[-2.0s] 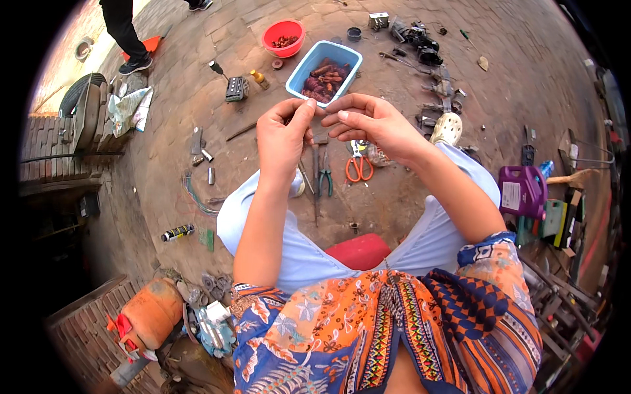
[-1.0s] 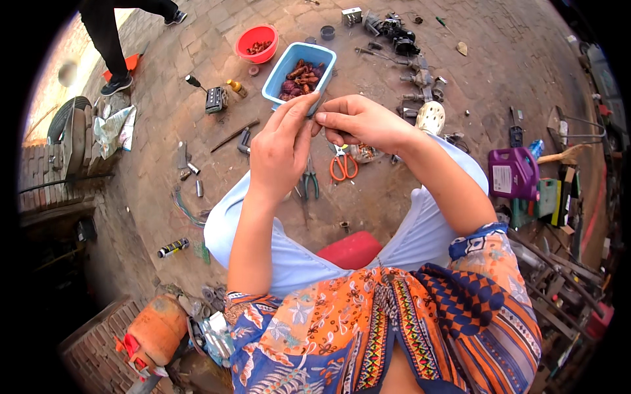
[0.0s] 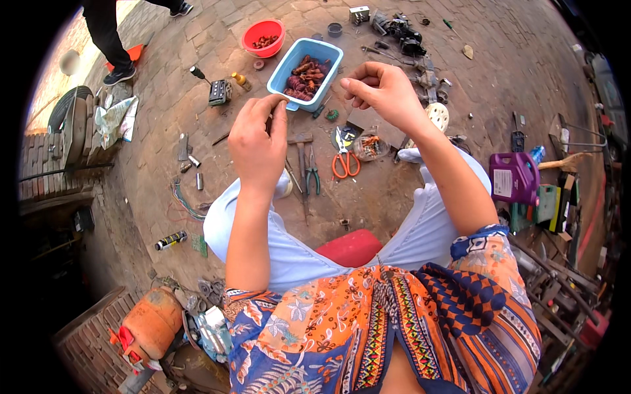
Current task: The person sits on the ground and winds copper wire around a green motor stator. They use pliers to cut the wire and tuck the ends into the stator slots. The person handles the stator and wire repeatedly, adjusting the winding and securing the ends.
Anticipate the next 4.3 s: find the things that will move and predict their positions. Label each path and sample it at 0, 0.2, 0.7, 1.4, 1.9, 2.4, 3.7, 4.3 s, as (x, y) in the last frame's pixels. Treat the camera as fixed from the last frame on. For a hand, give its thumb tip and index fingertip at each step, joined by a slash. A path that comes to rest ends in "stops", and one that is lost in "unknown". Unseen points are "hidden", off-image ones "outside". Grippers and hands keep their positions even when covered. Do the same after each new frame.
wound copper wire bundle: hidden hidden hidden (271, 137) (289, 118) (310, 96) (309, 88) (307, 95)
left hand: (281, 104)/(280, 101) (292, 106)/(292, 101) (301, 109)/(302, 103) (258, 104)/(268, 100) (248, 99)/(257, 92) (302, 107)/(299, 104) (305, 122)/(302, 118) (304, 117)/(295, 111)
right hand: (344, 81)/(350, 87) (346, 80)/(353, 81) (357, 71)/(360, 74) (288, 135)/(295, 120) (297, 119)/(297, 108) (316, 108)/(317, 83) (313, 106)/(318, 88) (317, 102)/(317, 112)

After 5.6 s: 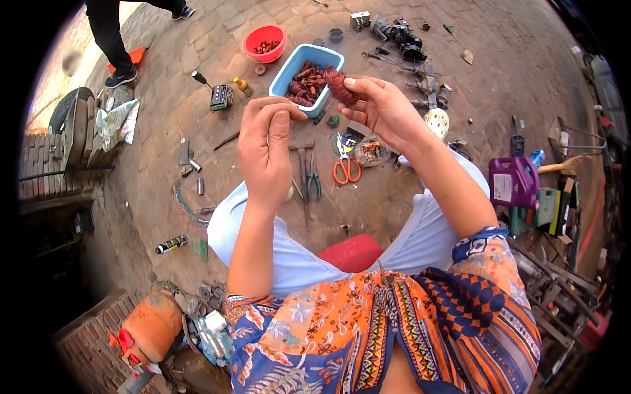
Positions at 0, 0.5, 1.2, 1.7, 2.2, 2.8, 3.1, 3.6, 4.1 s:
wound copper wire bundle: (340, 88) (429, 76) (486, 72) (487, 76) (482, 70) (486, 79) (486, 75) (485, 70) (491, 67)
left hand: (285, 114)/(297, 113) (331, 124)/(330, 115) (403, 152)/(405, 149) (399, 148)/(397, 149) (394, 157)/(393, 157) (404, 143)/(406, 142) (399, 152)/(400, 151) (398, 155)/(396, 154) (429, 139)/(428, 138)
right hand: (350, 81)/(338, 84) (434, 61)/(422, 60) (496, 71)/(486, 67) (497, 78)/(481, 70) (492, 68)/(476, 65) (498, 81)/(482, 73) (494, 72)/(477, 69) (494, 69)/(479, 65) (498, 68)/(486, 65)

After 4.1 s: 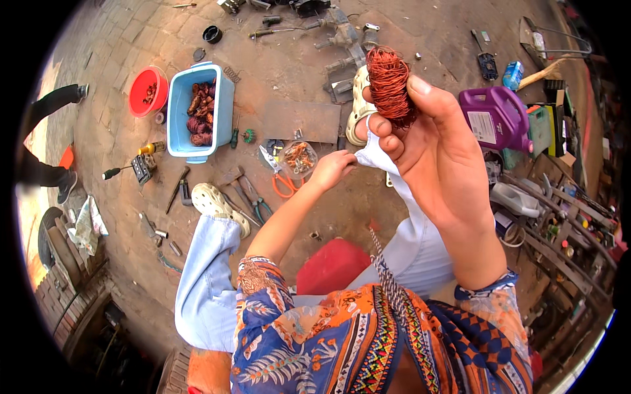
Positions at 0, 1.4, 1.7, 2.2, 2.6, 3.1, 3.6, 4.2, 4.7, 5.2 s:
wound copper wire bundle: (390, 86) (126, 353) (134, 351) (139, 354) (137, 352) (137, 354) (138, 351) (140, 352) (162, 364) (158, 348)
left hand: (349, 169)/(348, 166) (141, 356)/(139, 351) (147, 361)/(144, 355) (151, 356)/(148, 346) (149, 359)/(145, 349) (149, 361)/(146, 353) (155, 364)/(153, 359) (160, 365)/(158, 358) (167, 353)/(168, 345) (157, 357)/(156, 350)
right hand: (413, 82)/(372, 82) (134, 365)/(118, 342) (139, 363)/(126, 337) (143, 367)/(130, 340) (144, 364)/(129, 339) (146, 365)/(129, 342) (144, 363)/(130, 339) (143, 365)/(134, 339) (163, 374)/(155, 352) (160, 352)/(155, 330)

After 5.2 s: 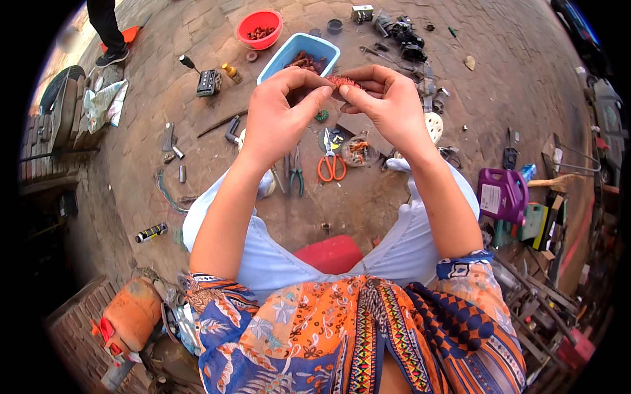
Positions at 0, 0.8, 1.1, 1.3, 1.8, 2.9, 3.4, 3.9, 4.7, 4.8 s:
wound copper wire bundle: (342, 86) (346, 73) (346, 74) (343, 77) (338, 81) (323, 124) (343, 74) (327, 106) (334, 68) (369, 64)
left hand: (325, 90)/(324, 89) (335, 108)/(340, 100) (339, 109)/(342, 100) (342, 112)/(343, 107) (332, 99)/(335, 95) (307, 100)/(302, 98) (333, 102)/(332, 96) (306, 92)/(304, 87) (324, 92)/(320, 89) (360, 89)/(354, 78)
right hand: (345, 87)/(344, 79) (358, 71)/(352, 67) (360, 73)/(353, 69) (356, 75)/(348, 69) (355, 76)/(342, 75) (323, 120)/(324, 111) (362, 65)/(349, 70) (337, 101)/(333, 95) (356, 51)/(337, 60) (398, 46)/(369, 54)

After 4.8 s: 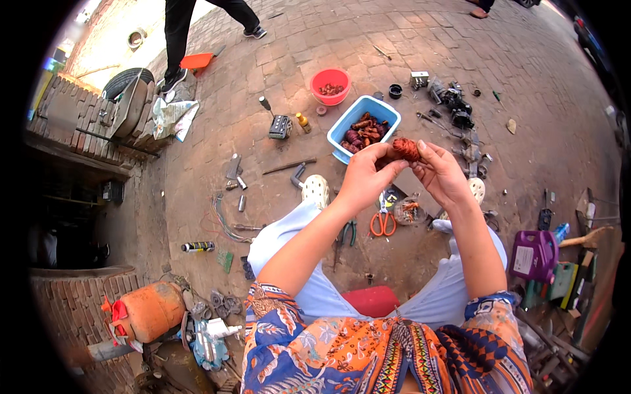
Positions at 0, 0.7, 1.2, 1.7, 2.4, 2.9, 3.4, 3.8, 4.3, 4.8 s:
wound copper wire bundle: (406, 150) (430, 203) (334, 220) (356, 183) (422, 146) (388, 192) (405, 162) (429, 179) (413, 158) (427, 174)
small green motor stator: (375, 181) (375, 181) (375, 181) (375, 181) (375, 181) (354, 218) (365, 210) (377, 209) (392, 207) (409, 205)
left hand: (401, 163)/(399, 157) (431, 223)/(426, 193) (340, 239)/(322, 222) (366, 198)/(347, 188) (378, 151)/(381, 158) (375, 164)/(375, 170) (393, 182)/(393, 188) (415, 171)/(411, 179) (404, 174)/(411, 177) (401, 182)/(395, 188)
right hand: (420, 140)/(406, 144) (449, 200)/(437, 182) (353, 214)/(342, 207) (371, 182)/(360, 177) (437, 143)/(418, 143) (392, 190)/(396, 189) (412, 155)/(403, 161) (425, 182)/(431, 181) (422, 152)/(410, 158) (437, 165)/(424, 170)

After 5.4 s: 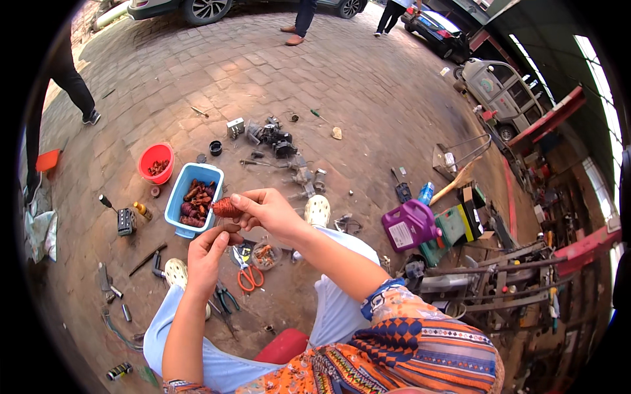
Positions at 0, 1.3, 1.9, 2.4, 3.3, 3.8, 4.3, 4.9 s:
wound copper wire bundle: (228, 207) (226, 270) (210, 241) (205, 245) (208, 234) (213, 232) (232, 216) (259, 185)
small green motor stator: hidden hidden hidden hidden hidden (226, 279) (202, 265) (231, 237)
left hand: (227, 233)/(236, 228) (193, 251)/(200, 264) (209, 260)/(221, 263) (189, 252)/(203, 255) (211, 264)/(215, 259) (194, 248)/(191, 235) (164, 239)/(168, 234) (150, 242)/(148, 238)
right hand: (235, 195)/(228, 207) (224, 260)/(228, 262) (214, 233)/(214, 243) (211, 251)/(204, 237) (218, 233)/(209, 232) (224, 223)/(210, 234) (243, 206)/(223, 217) (272, 180)/(253, 183)

